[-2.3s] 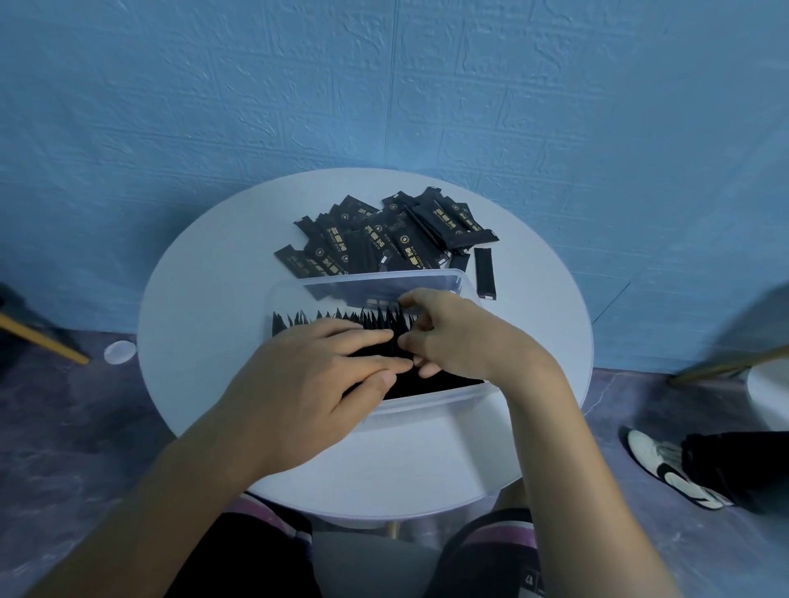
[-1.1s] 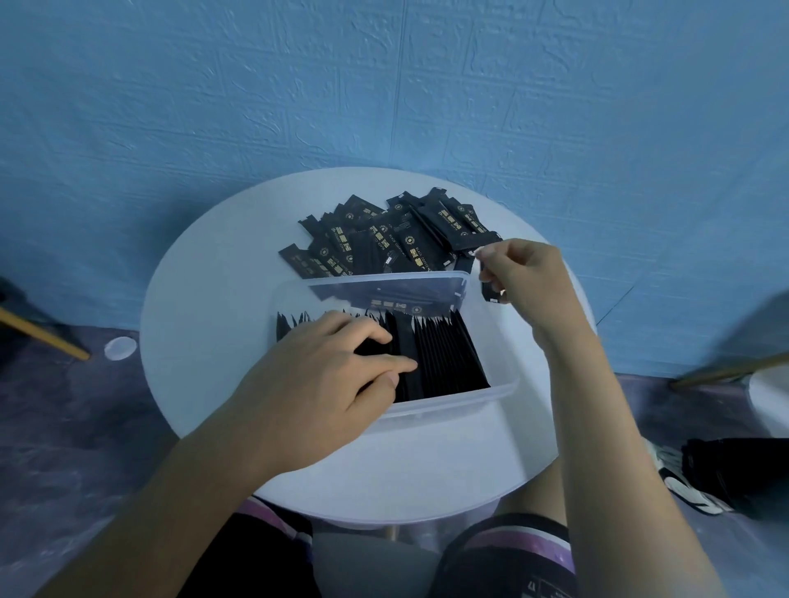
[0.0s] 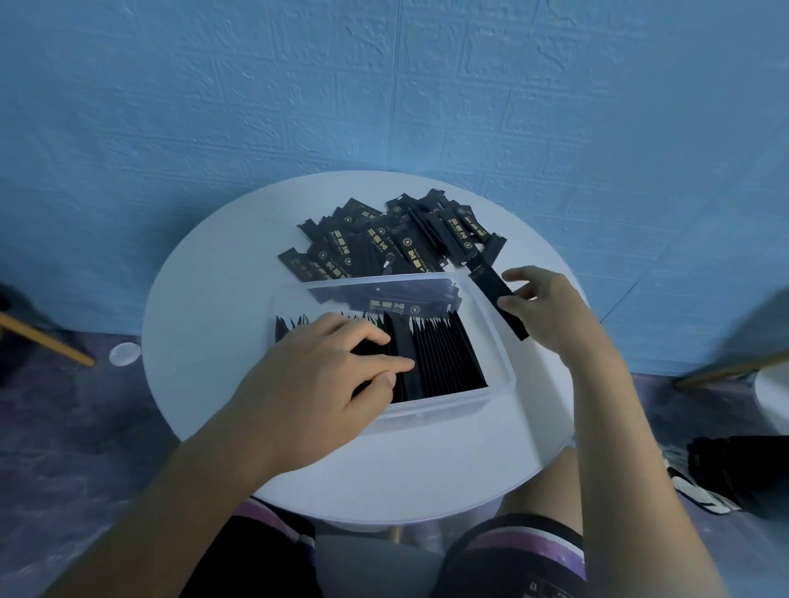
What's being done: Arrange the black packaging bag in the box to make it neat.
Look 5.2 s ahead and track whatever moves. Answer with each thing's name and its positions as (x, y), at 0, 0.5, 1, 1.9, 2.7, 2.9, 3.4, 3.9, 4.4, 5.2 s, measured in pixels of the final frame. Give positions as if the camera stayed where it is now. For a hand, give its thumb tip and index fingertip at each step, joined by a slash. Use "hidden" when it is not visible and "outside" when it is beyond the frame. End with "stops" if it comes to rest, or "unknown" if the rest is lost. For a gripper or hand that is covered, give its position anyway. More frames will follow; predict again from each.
black sachet: (498, 298) (430, 330) (411, 330) (414, 337) (412, 340) (417, 339) (415, 343) (410, 355) stops
left hand: (384, 364)/(409, 359) (385, 367)/(408, 359) (388, 366)/(407, 346) (390, 371)/(401, 353) (399, 373)/(409, 349) (417, 387)/(426, 355) (431, 412)/(424, 361) (420, 405)/(411, 370) stops
right hand: (502, 295)/(499, 280) (438, 329)/(435, 308) (426, 335)/(424, 335) (419, 339)/(407, 304) (419, 333)/(403, 307) (435, 319)/(405, 308) (441, 324)/(407, 305) (476, 249)/(459, 249) (472, 287)/(466, 297) (446, 261)/(450, 239)

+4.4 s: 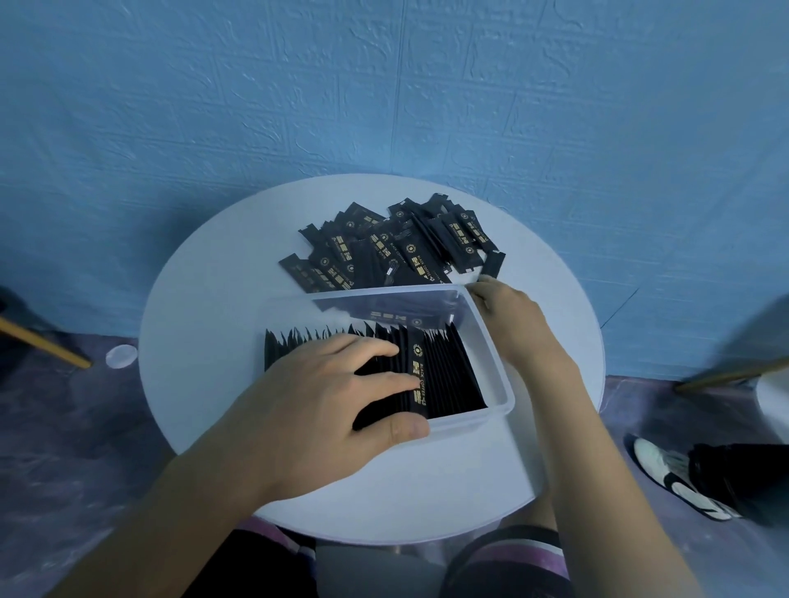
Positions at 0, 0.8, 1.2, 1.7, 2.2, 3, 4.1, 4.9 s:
black sachet with gold print: hidden hidden hidden hidden (451, 251) (460, 251) (429, 346) (416, 349)
left hand: (426, 412)/(416, 382) (426, 419)/(419, 379) (425, 427)/(424, 376) (428, 425)/(423, 379) (428, 423)/(423, 379) (428, 426)/(424, 377) (427, 419)/(418, 383) (426, 431)/(427, 373)
right hand: (477, 295)/(471, 305) (451, 268)/(454, 245) (459, 280)/(458, 274) (458, 273)/(463, 263) (438, 265)/(452, 255) (455, 254)/(471, 254) (414, 355)/(444, 356) (415, 361)/(406, 321)

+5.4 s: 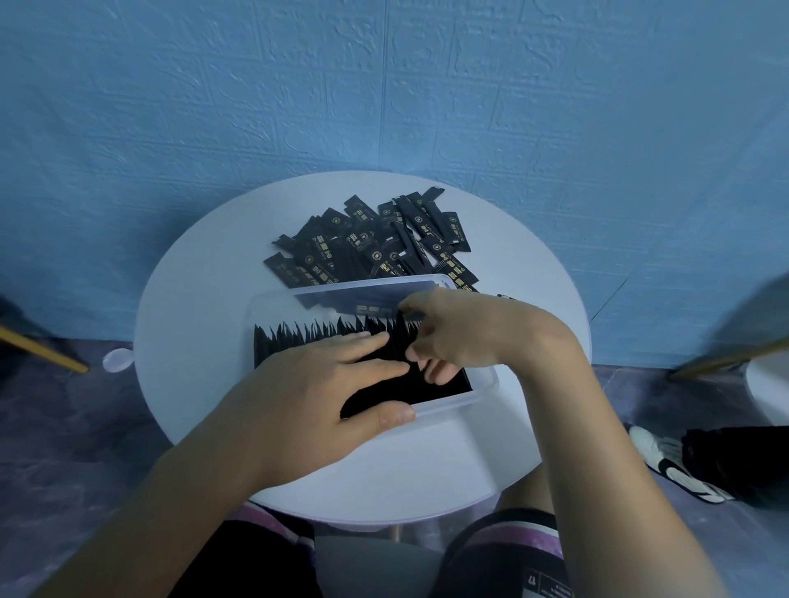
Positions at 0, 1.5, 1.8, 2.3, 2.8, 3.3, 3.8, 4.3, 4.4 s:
small bunch of black sachets: hidden (486, 330) (489, 331) (508, 338) (499, 325) (490, 333) (463, 304) (434, 347) (431, 346)
left hand: (411, 408)/(417, 356) (431, 419)/(417, 373) (430, 415)/(417, 371) (431, 416)/(417, 373) (430, 417)/(419, 370) (430, 416)/(419, 372) (430, 416)/(418, 373) (426, 414)/(414, 373) (425, 411)/(415, 371)
right hand: (410, 346)/(397, 315) (469, 296)/(470, 281) (468, 297)/(469, 284) (499, 321)/(526, 323) (485, 314)/(496, 304) (476, 319)/(490, 313) (447, 280)/(456, 269) (435, 338)/(429, 325) (434, 339)/(421, 317)

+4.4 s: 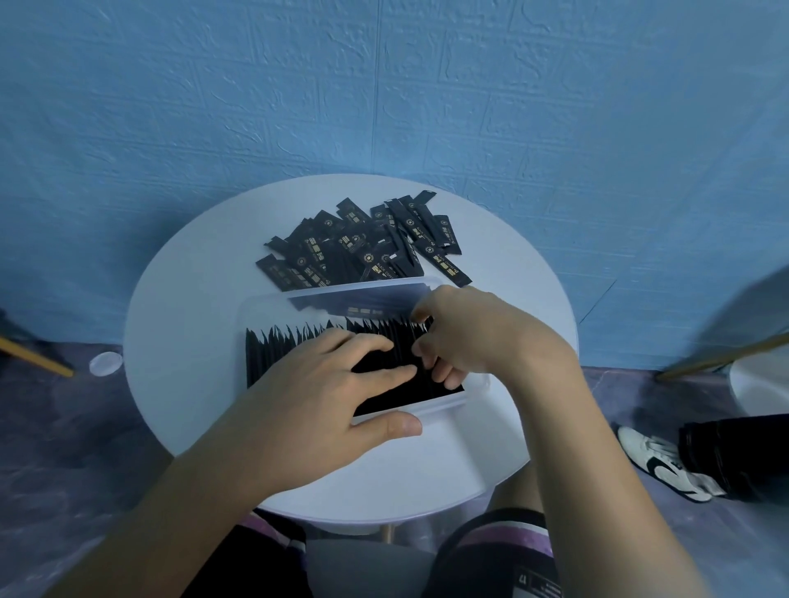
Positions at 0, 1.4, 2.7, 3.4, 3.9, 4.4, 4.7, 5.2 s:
black sachets with gold lettering: (444, 263) (436, 258) (447, 253) (427, 337) (429, 348) stops
left hand: (416, 410)/(406, 371) (427, 416)/(414, 374) (430, 414)/(417, 374) (429, 416)/(417, 376) (431, 419)/(421, 371) (430, 420)/(426, 367) (429, 428)/(435, 355) (435, 436)/(436, 352)
right hand: (424, 340)/(412, 318) (444, 267)/(449, 257) (449, 268)/(454, 262) (434, 342)/(434, 328) (444, 328)/(436, 323) (433, 315)/(405, 297) (424, 322)/(411, 299) (429, 326)/(409, 302)

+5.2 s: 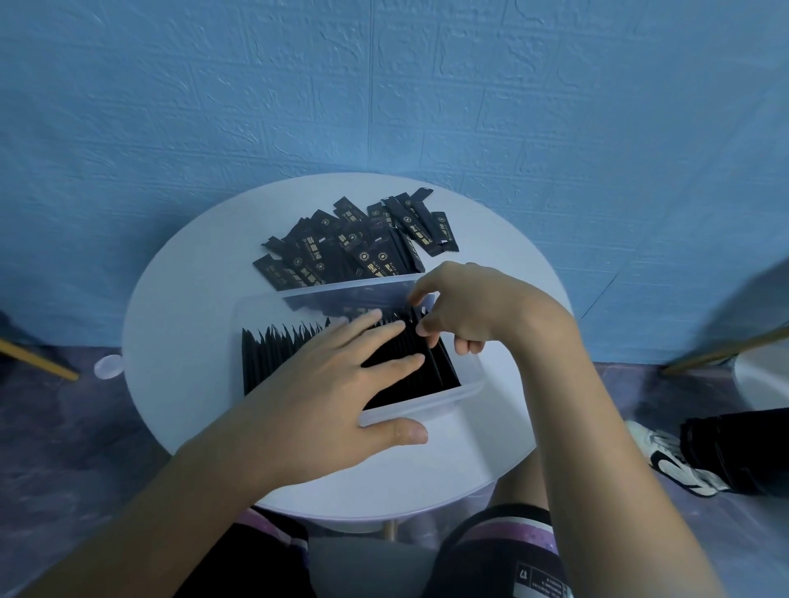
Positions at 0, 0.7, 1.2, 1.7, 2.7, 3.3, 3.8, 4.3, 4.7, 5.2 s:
stack of black sachets: (417, 222) (417, 222) (419, 230) (424, 253) (456, 297) (463, 292) (429, 331) (427, 342) (429, 342) (433, 347)
left hand: (429, 431)/(431, 348) (433, 415)/(424, 365) (433, 412)/(422, 367) (436, 413)/(424, 366) (437, 413)/(426, 364) (435, 415)/(426, 365) (434, 414)/(421, 373) (435, 418)/(430, 368) (435, 423)/(442, 358) (432, 416)/(431, 367)
right hand: (425, 322)/(405, 299) (437, 243)/(431, 251) (426, 250)/(427, 243) (436, 265)/(437, 257) (469, 304)/(458, 285) (460, 292)/(461, 267) (435, 337)/(426, 322) (440, 332)/(431, 316) (437, 329)/(426, 315) (450, 332)/(433, 339)

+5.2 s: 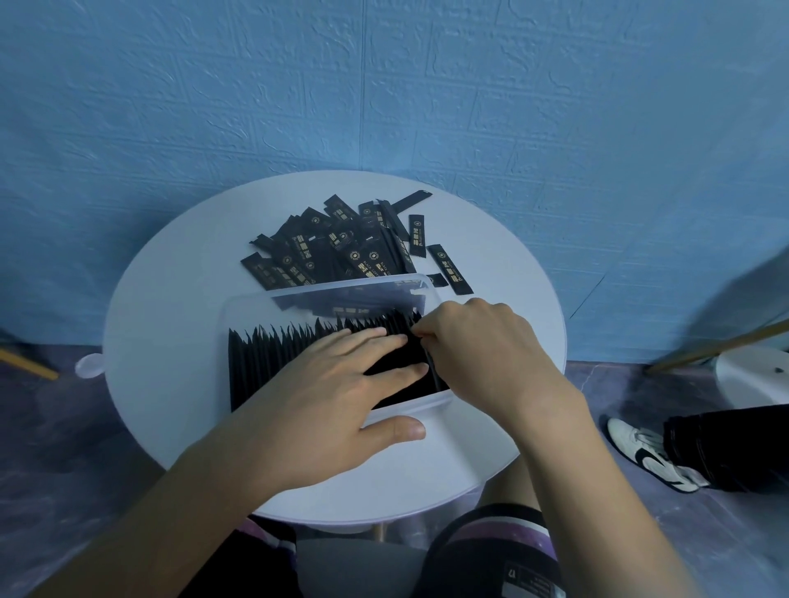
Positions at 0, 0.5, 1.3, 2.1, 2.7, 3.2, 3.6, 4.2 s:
pair of black gold-printed sachets: (450, 269) (450, 269) (418, 241) (445, 272) (442, 264) (469, 258) (424, 319) (420, 330)
right hand: (441, 334)/(424, 340) (458, 260)/(444, 268) (414, 238)/(417, 232) (443, 272)/(446, 266) (440, 260)/(449, 247) (464, 248)/(467, 255) (427, 326)/(417, 295) (429, 333)/(420, 303)

